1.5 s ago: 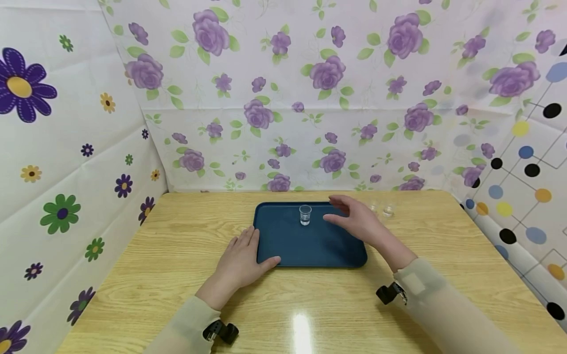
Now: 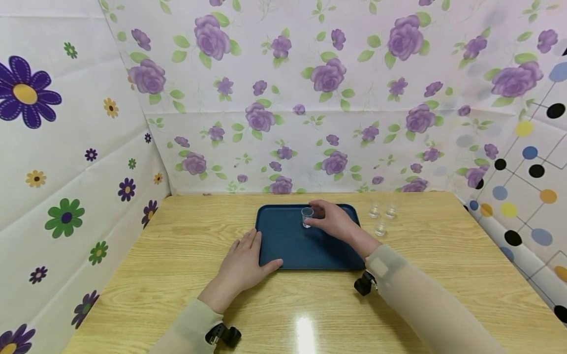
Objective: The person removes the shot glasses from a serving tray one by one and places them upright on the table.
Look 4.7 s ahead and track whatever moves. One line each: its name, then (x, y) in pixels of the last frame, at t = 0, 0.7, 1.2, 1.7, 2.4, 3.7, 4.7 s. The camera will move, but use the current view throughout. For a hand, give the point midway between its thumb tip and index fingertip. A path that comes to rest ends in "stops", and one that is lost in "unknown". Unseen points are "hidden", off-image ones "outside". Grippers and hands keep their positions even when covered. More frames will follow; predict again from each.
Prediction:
clear shot glass: (307, 217) (307, 218) (309, 218) (323, 215) (368, 211) (408, 225) (402, 227)
right hand: (303, 210) (301, 213) (302, 214) (317, 211) (360, 206) (400, 217) (394, 219)

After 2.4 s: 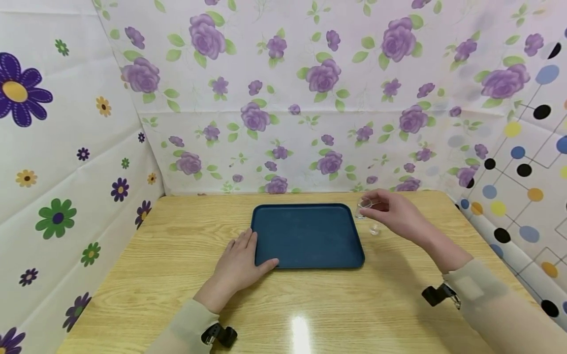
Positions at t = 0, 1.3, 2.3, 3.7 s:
clear shot glass: (362, 209) (402, 224) (396, 226) (395, 225)
right hand: (355, 205) (394, 216) (388, 217) unknown

